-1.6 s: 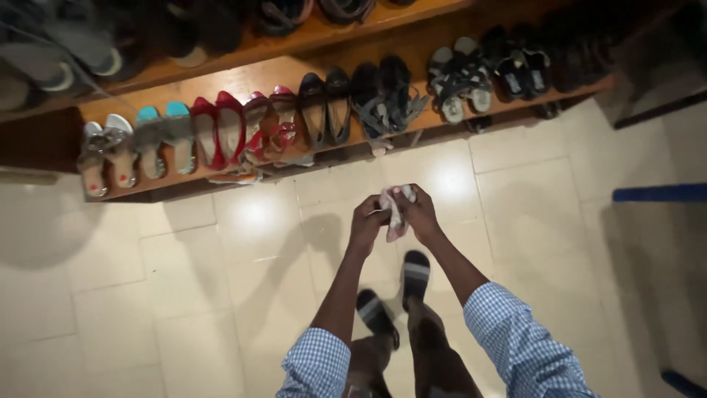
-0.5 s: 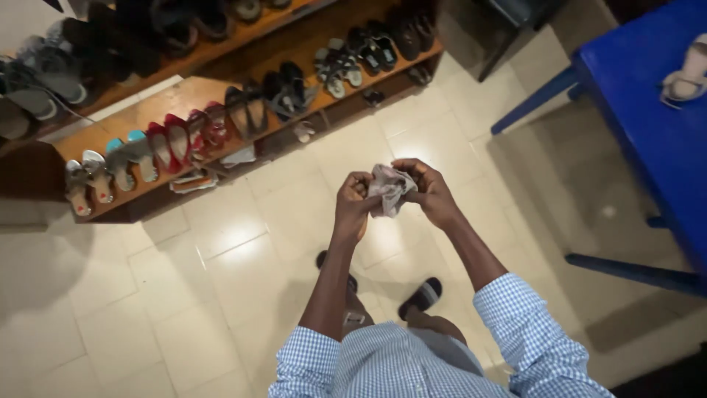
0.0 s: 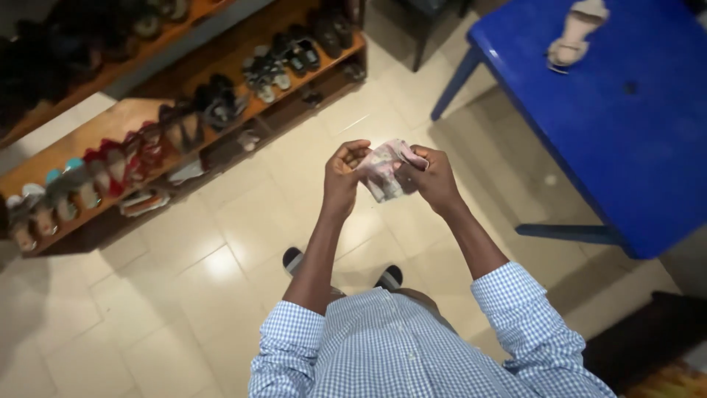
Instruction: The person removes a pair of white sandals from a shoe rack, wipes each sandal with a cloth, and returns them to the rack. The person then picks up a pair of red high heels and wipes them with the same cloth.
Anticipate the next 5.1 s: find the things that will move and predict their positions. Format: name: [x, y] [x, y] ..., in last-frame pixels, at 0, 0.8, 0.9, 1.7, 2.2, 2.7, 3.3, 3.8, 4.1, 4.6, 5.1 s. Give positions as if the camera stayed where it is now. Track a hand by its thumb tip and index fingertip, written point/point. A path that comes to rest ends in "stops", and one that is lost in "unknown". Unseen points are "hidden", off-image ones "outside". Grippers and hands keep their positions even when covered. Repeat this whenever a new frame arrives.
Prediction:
pink and white patterned cloth: [389, 170] [512, 86] [541, 71] [633, 55] [619, 54] [613, 61] [591, 21] [486, 3] [432, 39] [405, 62] [387, 87]
white ankle-strap sandal: [577, 33] [577, 33] [577, 33] [577, 33] [590, 42] [581, 51] [527, 17] [411, 12] [347, 34] [293, 72] [286, 80]
left hand: [371, 167]/[368, 144] [500, 75]/[501, 67] [518, 65]/[516, 61] [597, 32]/[597, 34] [594, 27]/[588, 34] [594, 51]/[586, 54] [566, 32]/[561, 6] [457, 16]/outside [391, 36]/[362, 20] [347, 62]/[313, 55] [343, 76]/[319, 72]
right hand: [395, 165]/[394, 161] [537, 77]/[533, 72] [562, 67]/[559, 62] [634, 45]/[635, 45] [619, 46]/[619, 42] [608, 59]/[615, 46] [581, 28]/[580, 7] [481, 12]/outside [421, 43]/[406, 30] [386, 59]/[379, 55] [367, 80]/[360, 73]

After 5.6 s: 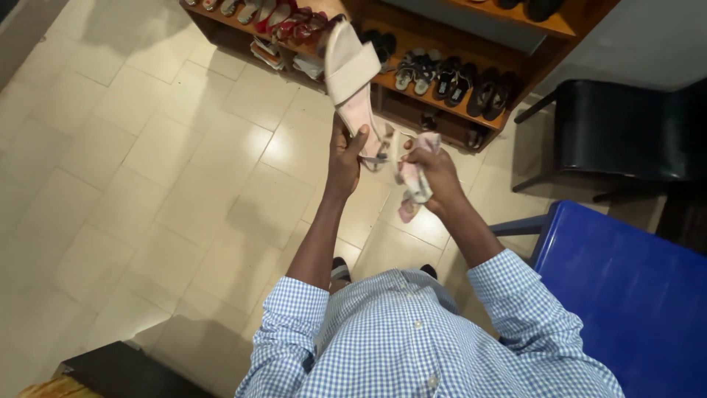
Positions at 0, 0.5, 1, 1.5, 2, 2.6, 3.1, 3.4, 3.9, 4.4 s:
pink and white patterned cloth: [416, 177] [428, 143] [369, 153] [371, 153] [346, 151] [354, 161] [359, 152] [362, 170] [384, 152] [391, 151]
white ankle-strap sandal: [353, 94] [334, 114] [345, 114] [332, 120] [341, 109] [334, 114] [332, 109] [342, 114] [327, 110] [312, 109]
left hand: [365, 128]/[353, 100] [345, 123]/[325, 97] [354, 129]/[351, 110] [334, 122]/[342, 119] [331, 133]/[341, 118] [320, 118]/[345, 116] [318, 117]/[349, 120] [365, 130]/[357, 116] [355, 125]/[342, 110] [333, 113]/[330, 106]
right hand: [408, 158]/[409, 146] [427, 145]/[450, 124] [374, 163]/[368, 141] [378, 164]/[363, 143] [349, 162]/[337, 137] [360, 176]/[348, 159] [373, 170]/[358, 157] [375, 171]/[360, 158] [388, 161]/[382, 135] [401, 160]/[391, 141]

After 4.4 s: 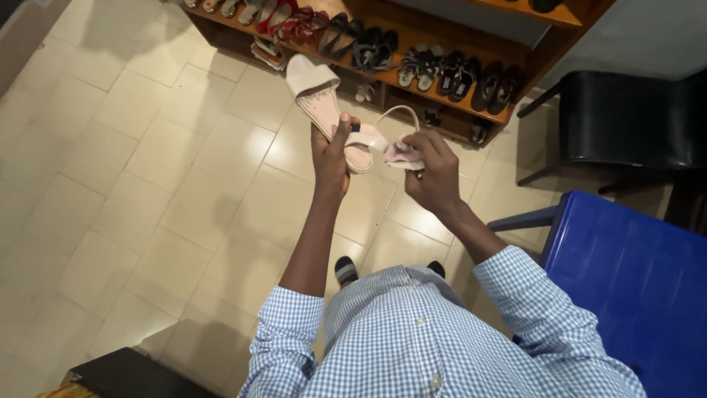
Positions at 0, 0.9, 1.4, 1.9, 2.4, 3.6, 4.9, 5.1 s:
pink and white patterned cloth: [402, 155] [384, 161] [381, 161] [378, 171] [378, 174] [385, 178] [407, 180] [399, 169]
white ankle-strap sandal: [326, 113] [352, 125] [352, 122] [359, 107] [369, 107] [389, 127] [373, 112] [384, 110]
left hand: [345, 117]/[341, 110] [368, 136]/[356, 124] [360, 146]/[361, 129] [364, 141]/[364, 123] [367, 139]/[371, 122] [363, 145]/[387, 141] [354, 140]/[385, 132] [371, 147]/[397, 137]
right hand: [413, 164]/[403, 145] [390, 168]/[385, 148] [390, 171]/[383, 134] [389, 177]/[372, 153] [397, 171]/[383, 149] [405, 185]/[385, 163] [415, 195]/[401, 171] [415, 179]/[405, 152]

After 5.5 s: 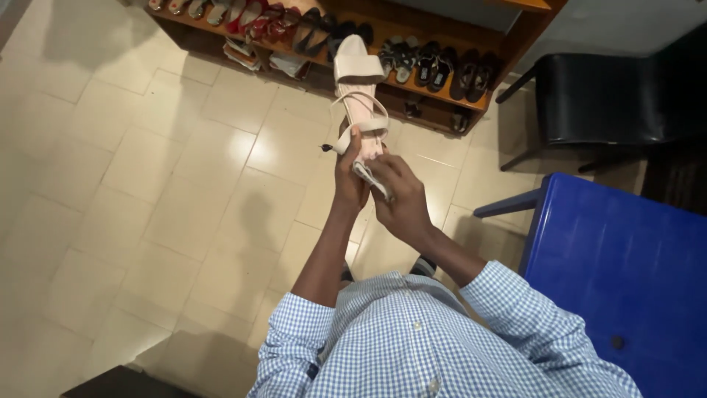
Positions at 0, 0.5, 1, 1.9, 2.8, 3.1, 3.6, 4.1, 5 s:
pink and white patterned cloth: [371, 177] [379, 197] [376, 179] [381, 157] [425, 120] [394, 186] [404, 183] [418, 153] [413, 148]
white ankle-strap sandal: [360, 104] [344, 108] [368, 104] [373, 104] [402, 116] [372, 103] [351, 111] [388, 107] [396, 103]
left hand: [353, 132]/[367, 122] [348, 137]/[354, 127] [359, 151]/[366, 143] [360, 147]/[369, 134] [390, 152]/[395, 142] [365, 131]/[366, 122] [369, 149]/[362, 120] [377, 163]/[368, 107] [395, 177]/[371, 115]
right hand: [379, 185]/[373, 162] [391, 198]/[378, 177] [385, 188]/[381, 165] [387, 164]/[389, 147] [420, 120]/[431, 104] [394, 170]/[396, 159] [400, 166]/[398, 161] [416, 142]/[417, 125] [410, 132]/[399, 123]

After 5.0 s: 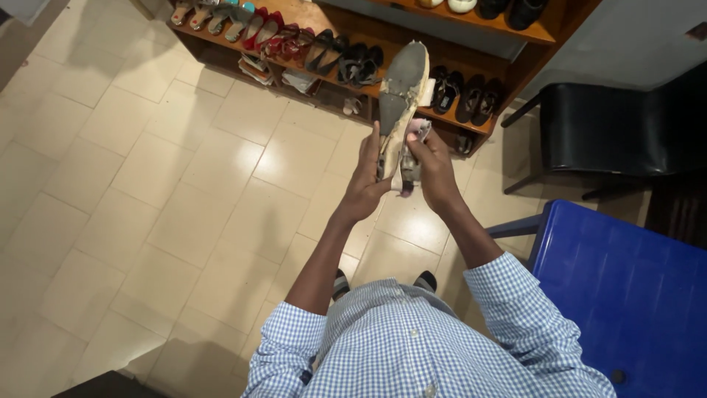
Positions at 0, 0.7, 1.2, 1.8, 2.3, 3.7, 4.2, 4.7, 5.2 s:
pink and white patterned cloth: [414, 153] [375, 164] [361, 194] [352, 192] [359, 160] [406, 116] [406, 122] [419, 115] [407, 137]
white ankle-strap sandal: [400, 108] [354, 150] [346, 144] [346, 139] [366, 131] [386, 173] [384, 181] [372, 180] [371, 190]
left hand: [395, 181]/[374, 119] [331, 133]/[353, 138] [329, 134]/[348, 135] [336, 135]/[351, 136] [349, 143]/[369, 141] [365, 151]/[387, 174] [369, 152]/[398, 168] [375, 167]/[385, 168] [370, 173]/[385, 168]
right hand: [411, 137]/[402, 127] [366, 165]/[371, 142] [376, 210]/[362, 184] [366, 199]/[352, 170] [367, 179]/[359, 150] [418, 135]/[412, 122] [406, 134]/[409, 120] [428, 130]/[422, 107] [417, 154]/[402, 141]

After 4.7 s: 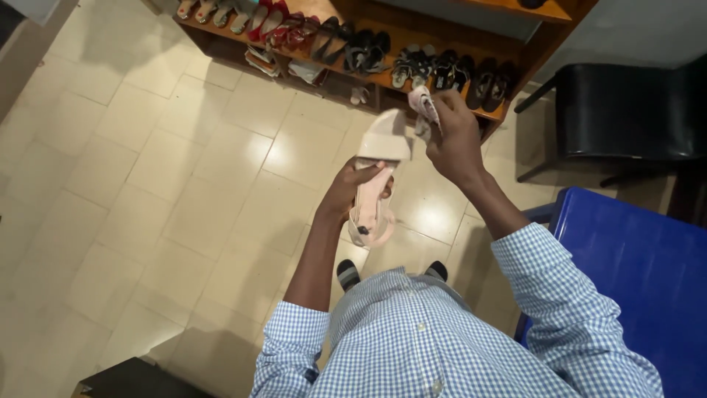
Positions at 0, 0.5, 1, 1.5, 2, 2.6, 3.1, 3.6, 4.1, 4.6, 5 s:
pink and white patterned cloth: [423, 109] [412, 131] [385, 171] [378, 164] [425, 135] [376, 202] [378, 183] [382, 167] [386, 173] [384, 178] [445, 141]
white ankle-strap sandal: [377, 177] [376, 187] [355, 169] [364, 174] [372, 166] [371, 151] [382, 148] [387, 146] [385, 150] [383, 163] [388, 167]
left hand: [380, 163]/[389, 164] [374, 169]/[389, 165] [352, 144]/[366, 141] [362, 145]/[377, 139] [355, 139]/[381, 134] [346, 139]/[377, 136] [354, 147]/[382, 139] [364, 169]/[372, 144] [355, 166]/[383, 154] [351, 157]/[381, 147] [357, 150]/[389, 144]
right hand: [433, 124]/[426, 101] [422, 149]/[406, 136] [405, 181]/[393, 169] [391, 191]/[371, 169] [442, 143]/[430, 125] [375, 209]/[375, 188] [387, 186]/[375, 160] [371, 187]/[386, 168] [361, 207]/[376, 168] [385, 200]/[386, 177] [445, 137]/[450, 121]

